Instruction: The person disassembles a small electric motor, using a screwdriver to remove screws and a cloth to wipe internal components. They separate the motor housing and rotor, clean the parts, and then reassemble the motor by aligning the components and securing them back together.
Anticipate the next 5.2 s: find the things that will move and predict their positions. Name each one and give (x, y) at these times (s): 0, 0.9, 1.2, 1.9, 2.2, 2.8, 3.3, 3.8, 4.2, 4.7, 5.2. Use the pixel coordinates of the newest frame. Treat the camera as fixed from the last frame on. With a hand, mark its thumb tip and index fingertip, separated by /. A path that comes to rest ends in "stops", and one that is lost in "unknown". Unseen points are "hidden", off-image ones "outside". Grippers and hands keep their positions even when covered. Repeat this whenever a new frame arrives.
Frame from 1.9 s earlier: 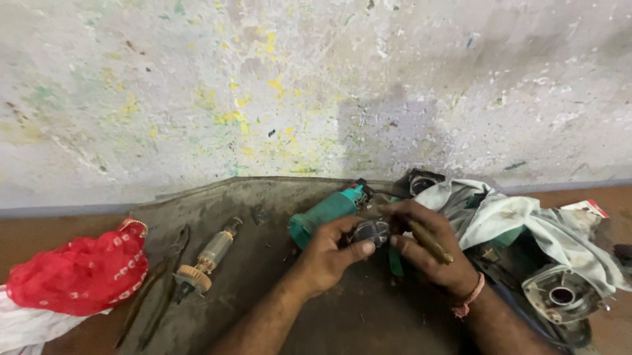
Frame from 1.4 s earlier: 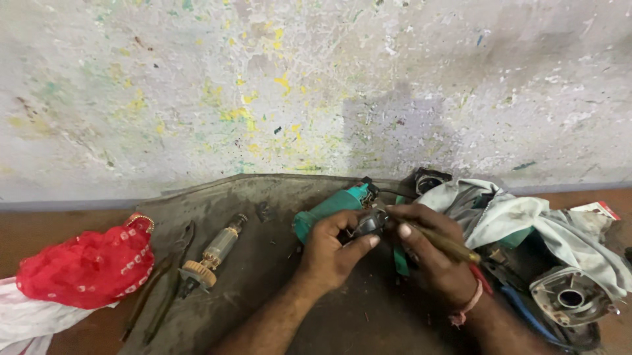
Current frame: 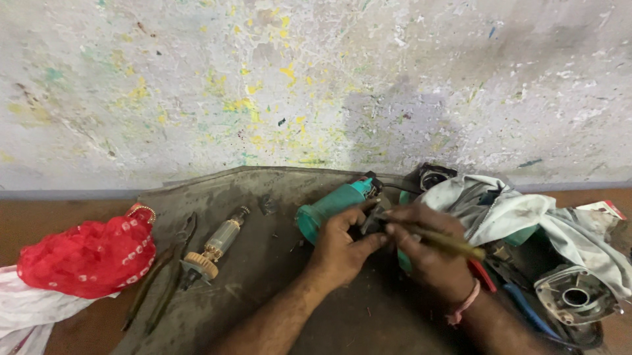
round black plastic motor cap: (373, 221) (372, 224) (371, 224) (369, 226) (367, 224) (369, 224) (368, 223) (368, 221) (366, 225) (365, 224) (361, 229)
yellow-handled screwdriver: (434, 237) (435, 235) (431, 240) (431, 239) (429, 234) (428, 241) (437, 238) (441, 238) (430, 248) (431, 247) (423, 246)
left hand: (384, 237)/(372, 234) (383, 242)/(363, 237) (383, 240)/(364, 237) (382, 240)/(366, 237) (379, 235)/(366, 232) (383, 235)/(366, 234) (378, 233)/(360, 236) (378, 231)/(362, 229) (378, 233)/(361, 230) (374, 234)/(359, 232) (372, 232)/(359, 229)
right hand: (390, 226)/(388, 217) (394, 225)/(390, 214) (391, 229)/(388, 218) (389, 227)/(388, 218) (388, 230)/(386, 220) (390, 229)/(392, 222) (391, 229)/(390, 223) (395, 227)/(396, 221) (385, 231)/(386, 221) (384, 234)/(384, 224) (379, 237)/(380, 225)

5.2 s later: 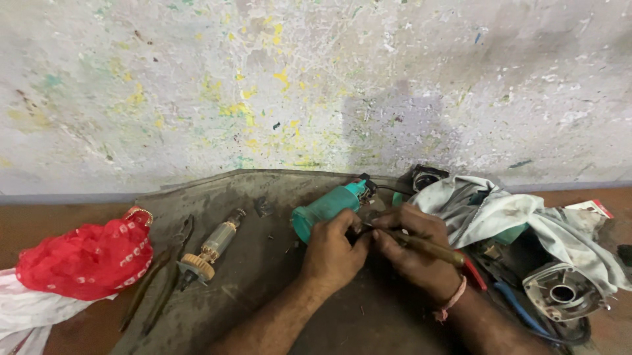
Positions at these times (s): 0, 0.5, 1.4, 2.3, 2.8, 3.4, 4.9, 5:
round black plastic motor cap: (358, 228) (358, 228) (360, 232) (351, 191) (362, 204) (368, 222) (362, 237) (362, 237)
yellow-handled screwdriver: (417, 243) (415, 247) (422, 243) (379, 295) stops
pale grey wiping cloth: (502, 213) (502, 213) (502, 213) (472, 202) (446, 200) (464, 223) stops
left hand: (370, 231)/(357, 228) (365, 233)/(361, 219) (372, 235)/(363, 221) (348, 212)/(341, 201) (368, 226)/(355, 214) (377, 238)/(374, 224) (379, 235)/(371, 234) (384, 237)/(374, 235)
right hand: (377, 236)/(378, 224) (376, 240)/(376, 230) (380, 236)/(380, 227) (424, 232)/(426, 192) (454, 200)/(458, 196) (374, 237)/(385, 201) (390, 222)/(380, 199) (392, 220)/(384, 200)

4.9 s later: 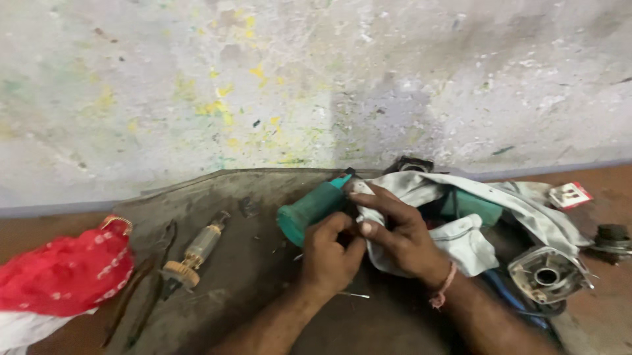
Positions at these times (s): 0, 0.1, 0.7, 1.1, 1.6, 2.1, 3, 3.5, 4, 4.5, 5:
round black plastic motor cap: (346, 235) (345, 235) (368, 222) (363, 229) (348, 231) (366, 239) (374, 222) (366, 226) (362, 216) (363, 220) (364, 213)
pale grey wiping cloth: (442, 217) (442, 219) (446, 228) (426, 257) (441, 219) (412, 255) (420, 231) (450, 236) (436, 219) (459, 234) (422, 249)
left hand: (363, 232)/(355, 231) (368, 234)/(357, 232) (379, 246)/(362, 234) (373, 245)/(364, 227) (368, 237)/(360, 221) (379, 254)/(363, 243) (379, 250)/(361, 240) (374, 249)/(373, 224) (368, 239)/(366, 222) (371, 247)/(378, 228) (365, 233)/(367, 218)
right hand: (372, 218)/(362, 196) (375, 216)/(366, 197) (384, 220)/(368, 195) (383, 219)/(382, 207) (372, 240)/(357, 204) (387, 200)/(379, 184) (423, 182)/(396, 172) (378, 226)/(366, 198) (478, 171)/(448, 165) (374, 219)/(361, 197) (408, 187)/(405, 185)

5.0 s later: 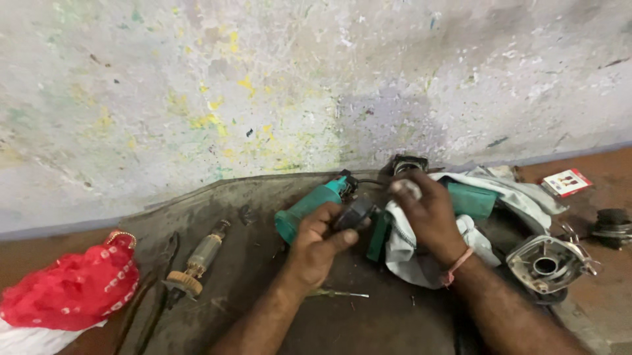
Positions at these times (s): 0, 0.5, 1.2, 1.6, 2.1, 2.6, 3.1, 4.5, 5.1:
round black plastic motor cap: (354, 214) (345, 209) (341, 218) (333, 216) (349, 225) (338, 221) (342, 223) (348, 235) (342, 233)
pale grey wiping cloth: (415, 247) (445, 231) (407, 244) (438, 235) (403, 253) (439, 234) (407, 231) (435, 240) (436, 237)
left hand: (356, 234)/(357, 219) (343, 220)/(344, 213) (346, 218)/(349, 195) (334, 211)/(342, 193) (363, 238)/(362, 198) (345, 220)/(349, 198) (362, 242)/(342, 192) (366, 250)/(344, 191) (362, 237)/(332, 181)
right hand: (398, 186)/(396, 184) (365, 215)/(370, 199) (395, 190)/(395, 170) (355, 229)/(350, 216) (368, 212)/(373, 214) (361, 230)/(361, 219) (414, 177)/(415, 174) (356, 215)/(359, 202) (349, 235)/(352, 222)

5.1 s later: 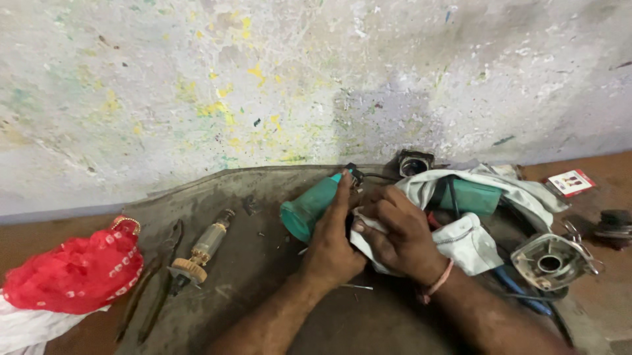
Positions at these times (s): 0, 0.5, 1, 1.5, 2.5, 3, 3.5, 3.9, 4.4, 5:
round black plastic motor cap: (351, 225) (349, 225) (349, 225) (350, 224) (354, 205) (332, 204) (333, 203) (334, 203) (341, 213) (342, 212)
pale grey wiping cloth: (447, 232) (448, 234) (447, 236) (448, 233) (452, 231) (408, 246) (403, 245) (403, 245) (400, 243) (434, 213)
left hand: (370, 230)/(343, 173) (365, 231)/(342, 174) (364, 229)/(345, 173) (363, 231)/(351, 174) (351, 217)/(338, 169) (330, 217)/(333, 176) (306, 191)/(339, 192) (302, 190)/(347, 198) (332, 205)/(344, 186) (343, 214)/(346, 184)
right hand: (359, 227)/(364, 214) (360, 234)/(363, 221) (361, 236)/(360, 225) (361, 235)/(363, 222) (368, 229)/(374, 211) (396, 194)/(408, 188) (399, 198)/(402, 181) (400, 199)/(404, 198) (402, 199)/(403, 187) (378, 237)/(377, 229)

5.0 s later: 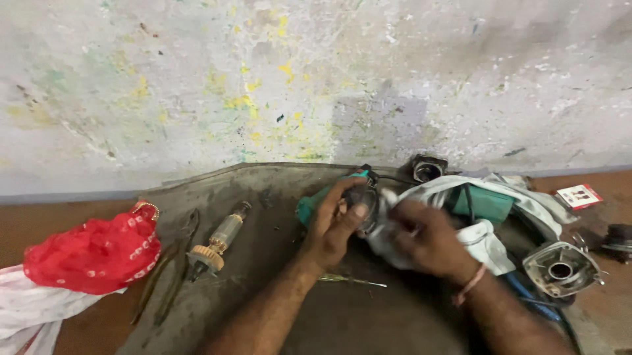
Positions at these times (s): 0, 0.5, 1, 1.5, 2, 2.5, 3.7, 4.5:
pale grey wiping cloth: (449, 212) (427, 199) (424, 203) (426, 201) (428, 201) (423, 208) (432, 201) (438, 195)
left hand: (364, 208)/(366, 180) (360, 203)/(367, 186) (370, 208)/(373, 183) (373, 210)/(369, 191) (359, 202)/(368, 195) (368, 209)/(371, 204) (351, 199)/(365, 200) (359, 202)/(369, 199)
right hand: (393, 233)/(392, 225) (361, 248)/(361, 225) (377, 240)/(364, 221) (382, 242)/(363, 223) (380, 239)/(371, 226) (376, 251)/(357, 231) (386, 238)/(376, 221) (393, 233)/(388, 214)

